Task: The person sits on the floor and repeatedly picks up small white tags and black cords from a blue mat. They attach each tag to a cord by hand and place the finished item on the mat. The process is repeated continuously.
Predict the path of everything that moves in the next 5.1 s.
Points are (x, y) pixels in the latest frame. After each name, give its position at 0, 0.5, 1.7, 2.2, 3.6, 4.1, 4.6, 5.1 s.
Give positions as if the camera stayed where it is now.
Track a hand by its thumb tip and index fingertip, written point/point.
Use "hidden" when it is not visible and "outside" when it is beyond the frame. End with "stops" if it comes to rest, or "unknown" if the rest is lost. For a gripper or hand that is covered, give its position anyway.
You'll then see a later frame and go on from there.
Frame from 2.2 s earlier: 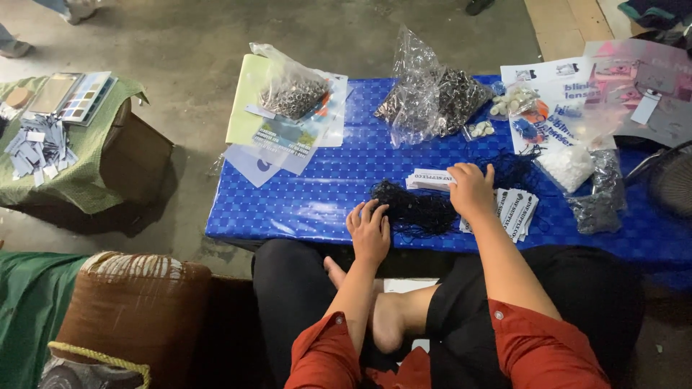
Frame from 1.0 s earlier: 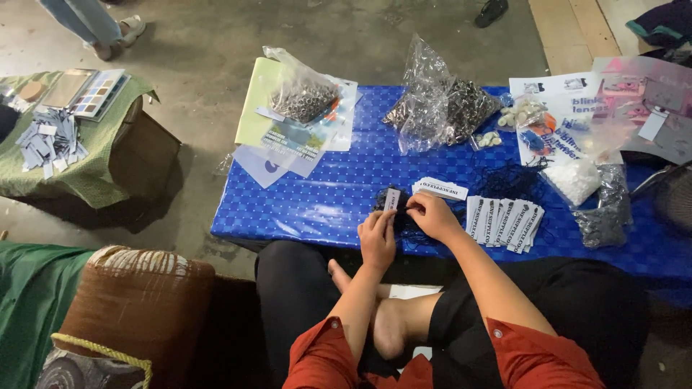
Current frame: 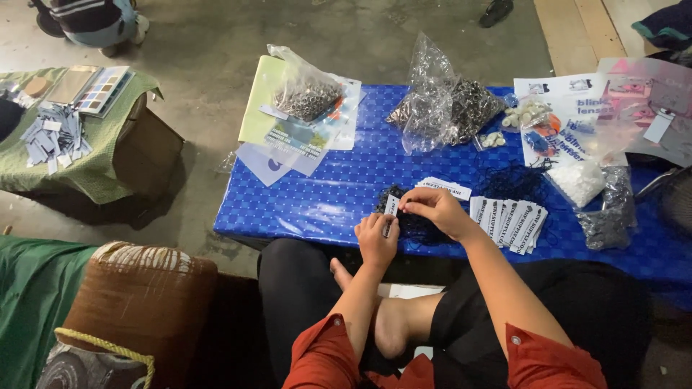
white printed tag: (390, 212) (386, 209) (407, 214) (415, 221) (424, 222) (418, 224) (406, 219) (431, 219)
thin black cord: (401, 211) (408, 211) (433, 204) (432, 208) (429, 216) (426, 219) (430, 203) (482, 192)
left hand: (395, 221)/(393, 222) (390, 220)/(390, 220) (407, 232)/(414, 225) (417, 239)/(417, 223) (412, 246)/(426, 231) (410, 243)/(423, 232) (403, 236)/(411, 224) (429, 232)/(433, 227)
right hand: (402, 206)/(397, 205) (415, 197)/(410, 200) (447, 212)/(447, 212) (440, 215)/(438, 213) (432, 218)/(431, 220) (425, 222)/(422, 219) (442, 202)/(440, 197) (517, 178)/(521, 175)

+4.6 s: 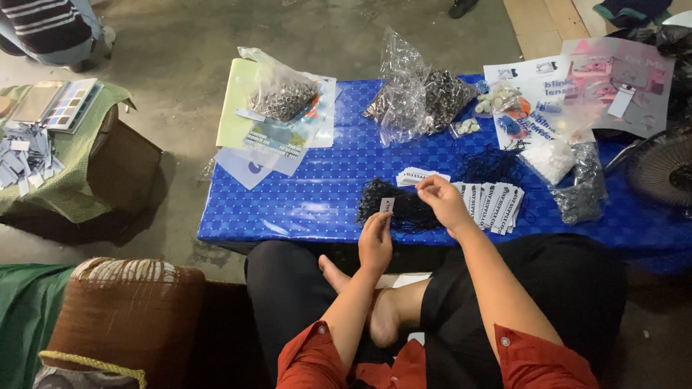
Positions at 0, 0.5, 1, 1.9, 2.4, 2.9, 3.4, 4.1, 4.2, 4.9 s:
white printed tag: (386, 210) (411, 208) (471, 216) (471, 203) hidden hidden hidden hidden hidden hidden
white printed tag: (424, 176) (424, 176) (424, 176) (424, 176) (424, 176) (424, 176) (424, 176) (422, 175) (422, 172) (339, 207)
thin black cord: (408, 192) (456, 177) (511, 174) (493, 161) hidden hidden hidden hidden hidden hidden
left hand: (385, 227)/(391, 215) (410, 221)/(413, 215) (470, 218)/(478, 221) (470, 224)/(477, 205) (409, 220)/(416, 206) (384, 226)/(389, 216) (376, 216)/(376, 207) (375, 217)/(374, 205) (373, 216)/(373, 204) (342, 211)/(337, 210)
right hand: (419, 190)/(417, 185) (487, 161)/(490, 158) (544, 153)/(547, 151) (488, 170)/(503, 151) (483, 172)/(485, 161) (473, 191)/(467, 188) (442, 186)/(443, 172) (443, 183)/(440, 168) (441, 180)/(438, 164) (388, 217)/(377, 206)

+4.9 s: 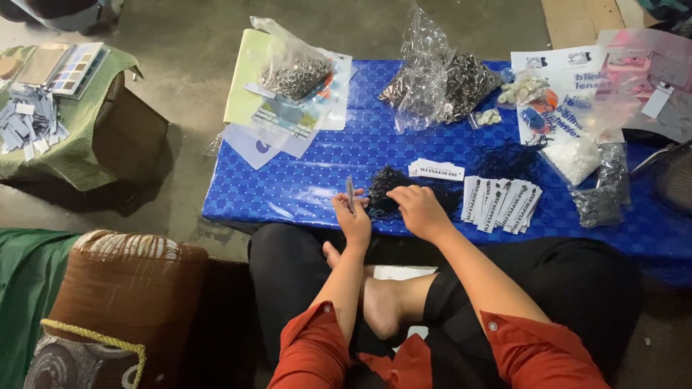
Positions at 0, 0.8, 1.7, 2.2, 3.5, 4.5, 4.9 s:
white printed tag: (350, 193) (374, 196) (373, 195) (360, 202) (393, 198) (393, 200) (391, 205)
thin black cord: hidden (388, 195) (395, 198) (409, 184) (402, 189) (400, 188) (397, 195)
left hand: (353, 198)/(348, 197) (384, 200)/(373, 184) (383, 195)/(375, 183) (373, 198)/(363, 187) (391, 205)/(400, 200) stops
right hand: (400, 207)/(389, 195) (397, 205)/(388, 202) (395, 198)/(397, 198) (432, 174)/(431, 176) (400, 182)/(401, 190) (399, 188)/(400, 191) (396, 195)/(395, 190)

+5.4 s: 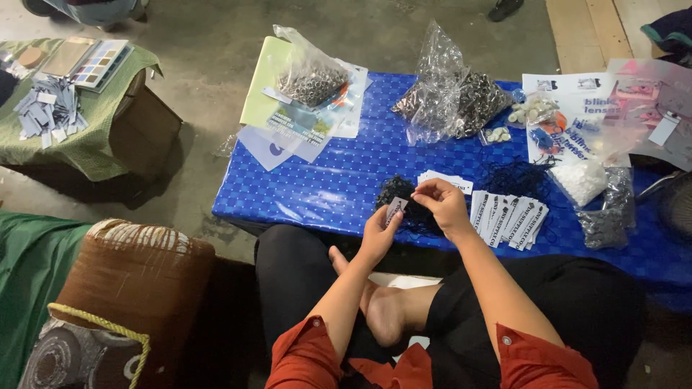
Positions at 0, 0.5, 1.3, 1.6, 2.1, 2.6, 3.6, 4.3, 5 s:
white printed tag: (395, 211) (389, 213) (438, 213) (487, 221) (497, 216) hidden hidden hidden hidden
thin black cord: (410, 198) (419, 189) (499, 181) (560, 186) (556, 182) (549, 171) (534, 177) hidden hidden
left hand: (399, 212)/(401, 214) (393, 212)/(393, 217) (424, 224)/(428, 224) (471, 237)/(484, 235) (499, 244)/(511, 236) (502, 244)/(515, 226) (490, 240)/(499, 220) (405, 230)/(409, 215) (398, 224)/(403, 211)
right hand: (412, 197)/(414, 187) (433, 182)/(439, 175) (532, 161)/(539, 153) (604, 171)/(609, 161) (602, 171)/(605, 167) (592, 159)/(596, 159) (559, 179)/(560, 173) (462, 189)/(458, 178) (472, 187)/(470, 173)

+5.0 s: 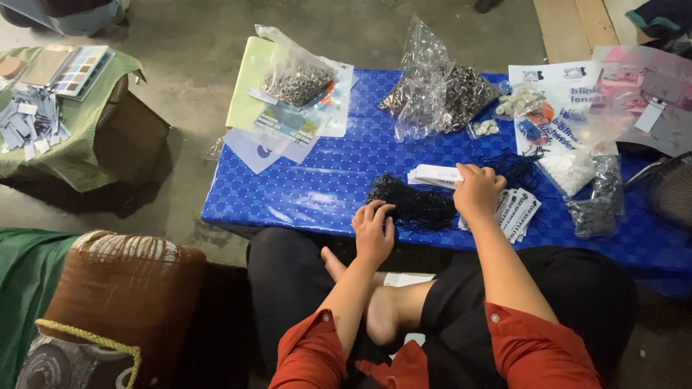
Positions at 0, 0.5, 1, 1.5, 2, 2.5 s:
white printed tag: (438, 174) (438, 174) (438, 174) (445, 179) (445, 178) (404, 160)
left hand: (389, 221)/(393, 208) (388, 222)/(394, 211) (393, 219)/(399, 209) (424, 184)/(431, 171) (423, 183)/(429, 171) (397, 176)/(391, 162)

